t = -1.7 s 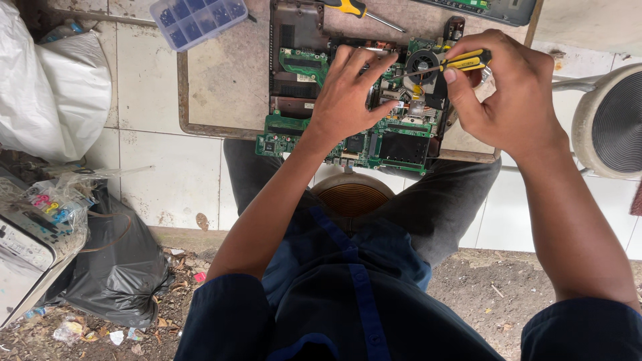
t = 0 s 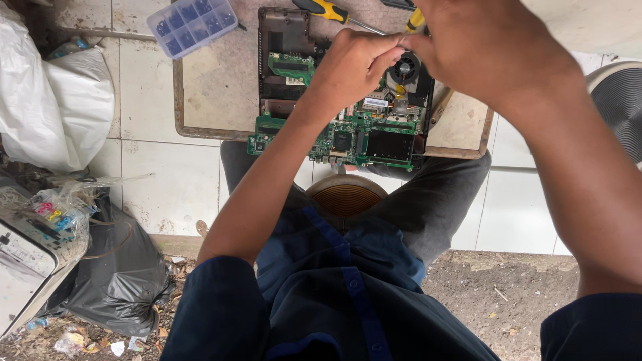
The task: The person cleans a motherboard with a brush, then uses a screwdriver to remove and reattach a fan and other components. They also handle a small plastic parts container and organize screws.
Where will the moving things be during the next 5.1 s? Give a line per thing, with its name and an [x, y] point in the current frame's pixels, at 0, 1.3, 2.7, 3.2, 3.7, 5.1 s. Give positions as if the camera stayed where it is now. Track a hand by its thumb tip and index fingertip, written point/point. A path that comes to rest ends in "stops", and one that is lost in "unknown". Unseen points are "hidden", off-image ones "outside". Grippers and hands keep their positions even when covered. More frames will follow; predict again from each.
yellow and black long-shaft screwdriver: [411, 27] [415, 30] hidden [403, 34] [390, 33] [457, 97]
left hand: [398, 48]/[400, 52] [408, 60]/[401, 67] [386, 61]/[393, 59] [384, 65]/[393, 68] [379, 66]/[389, 67] [222, 87]/[224, 91]
right hand: [410, 47]/[421, 7] [415, 39]/[412, 32] [416, 37]/[410, 51] [395, 39]/[396, 44] [386, 39]/[379, 37] [476, 82]/[478, 90]

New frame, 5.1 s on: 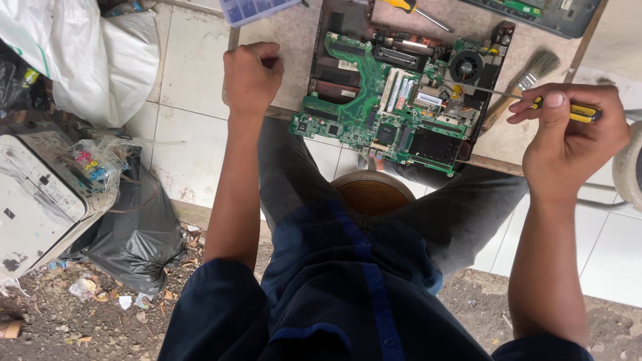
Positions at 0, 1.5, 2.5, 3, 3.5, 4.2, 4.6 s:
yellow and black long-shaft screwdriver: [532, 101] [558, 108] [561, 134] [557, 160] [577, 187] [569, 173] [551, 169]
left hand: [273, 63]/[275, 66] [273, 67]/[287, 45] [403, 102]/[401, 65] [415, 114]/[414, 80] [411, 122]/[416, 85] [420, 122]/[418, 87] [418, 115]/[415, 80]
right hand: [561, 87]/[558, 96] [594, 97]/[583, 104] [600, 130]/[593, 133] [605, 163]/[594, 166] outside/[626, 202] [636, 186]/[614, 183] [592, 180]/[576, 172]

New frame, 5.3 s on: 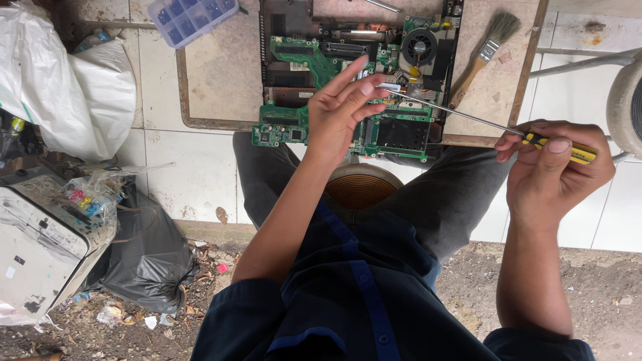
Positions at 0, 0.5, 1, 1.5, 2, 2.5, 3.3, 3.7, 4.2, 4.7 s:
yellow and black long-shaft screwdriver: [516, 132] [497, 96] [480, 91] [462, 88] [414, 74] [416, 67] [419, 53] [424, 70] [439, 65] [437, 67]
left hand: [370, 92]/[363, 59] [377, 95]/[385, 88] [376, 99]/[386, 93] [377, 100]/[385, 94] [385, 96]/[390, 89] [396, 95]/[393, 83] [403, 84]/[417, 70] [409, 84]/[406, 86] [420, 79]/[395, 93] [420, 77]/[402, 94]
right hand: [560, 140]/[546, 135] [523, 82]/[518, 94] [495, 76]/[500, 88] [462, 76]/[472, 83] [390, 77]/[416, 70] [385, 68]/[413, 65] [417, 34]/[418, 24] [415, 46]/[409, 35] [405, 51]/[411, 38] [410, 68]/[412, 39]

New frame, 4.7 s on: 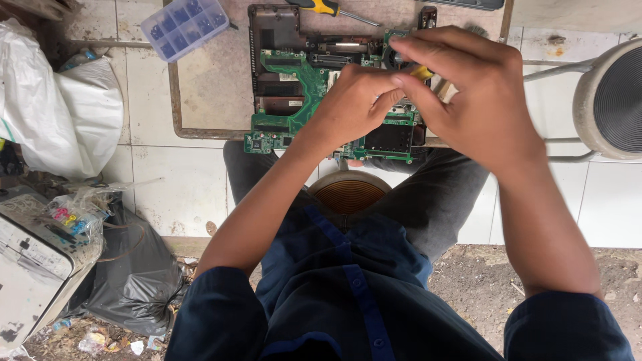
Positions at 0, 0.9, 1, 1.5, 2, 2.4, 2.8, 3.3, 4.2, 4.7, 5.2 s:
yellow and black long-shaft screwdriver: [419, 73] [411, 70] [415, 62] [408, 66] [403, 71] [420, 56] [410, 63] [413, 65] [421, 69] [397, 64] [422, 71]
left hand: [405, 84]/[389, 99] [405, 85]/[394, 100] [410, 87]/[403, 92] [402, 89]/[413, 77] [402, 89]/[398, 99] [404, 82]/[407, 78] [402, 88]/[404, 92] [396, 84]/[381, 103] [401, 87]/[394, 102] [395, 89]/[400, 89] [393, 103]/[402, 98]
right hand: [396, 73]/[395, 48] [401, 74]/[400, 57] [402, 64]/[405, 58] [400, 63]/[398, 49] [398, 68]/[396, 55] [392, 52]/[430, 47] [399, 65]/[403, 54] [383, 60]/[430, 61] [392, 62]/[437, 76] [408, 68]/[400, 53] [428, 72]/[447, 53]

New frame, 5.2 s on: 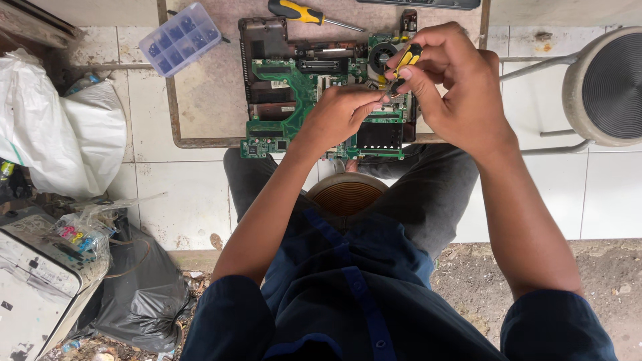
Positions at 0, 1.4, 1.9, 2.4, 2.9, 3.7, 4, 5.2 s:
yellow and black long-shaft screwdriver: [400, 70] [385, 77] [391, 77] [397, 76] [401, 79] [403, 76] [406, 85] [399, 91]
left hand: [378, 104]/[387, 98] [381, 100]/[390, 90] [394, 98]/[381, 107] [398, 93]/[376, 106] [388, 94]/[388, 99] [399, 94]/[395, 93] [397, 99]/[401, 88] [393, 103]/[396, 83]
right hand: [402, 69]/[417, 49] [397, 74]/[403, 34] [384, 75]/[397, 59] [401, 74]/[392, 48] [378, 81]/[407, 66] [392, 69]/[397, 62] [380, 84]/[401, 74] [393, 92]/[395, 76]

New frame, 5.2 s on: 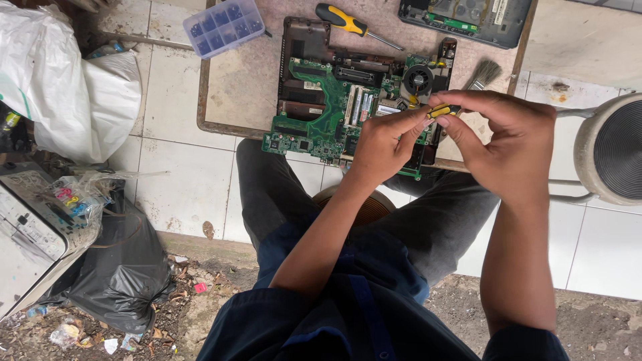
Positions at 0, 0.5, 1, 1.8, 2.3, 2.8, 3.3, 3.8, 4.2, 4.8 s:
yellow and black long-shaft screwdriver: [435, 112] [440, 109] [454, 105] [442, 113] [434, 103] [432, 100] [434, 101] [437, 111] [439, 107] [454, 97]
left hand: [423, 124]/[431, 105] [423, 120]/[436, 112] [435, 117]/[439, 111] [429, 120]/[427, 127] [428, 115]/[424, 127] [424, 113]/[421, 126] [424, 114]/[421, 127] [426, 119]/[411, 130] [427, 118]/[410, 129] [436, 114]/[416, 123]
right hand: [433, 112]/[439, 97] [438, 110]/[440, 95] [440, 101]/[450, 91] [436, 118]/[435, 102] [433, 105]/[434, 86] [438, 97]/[437, 78] [427, 102]/[430, 87] [430, 114]/[437, 101] [430, 109]/[435, 94] [439, 89]/[446, 87]

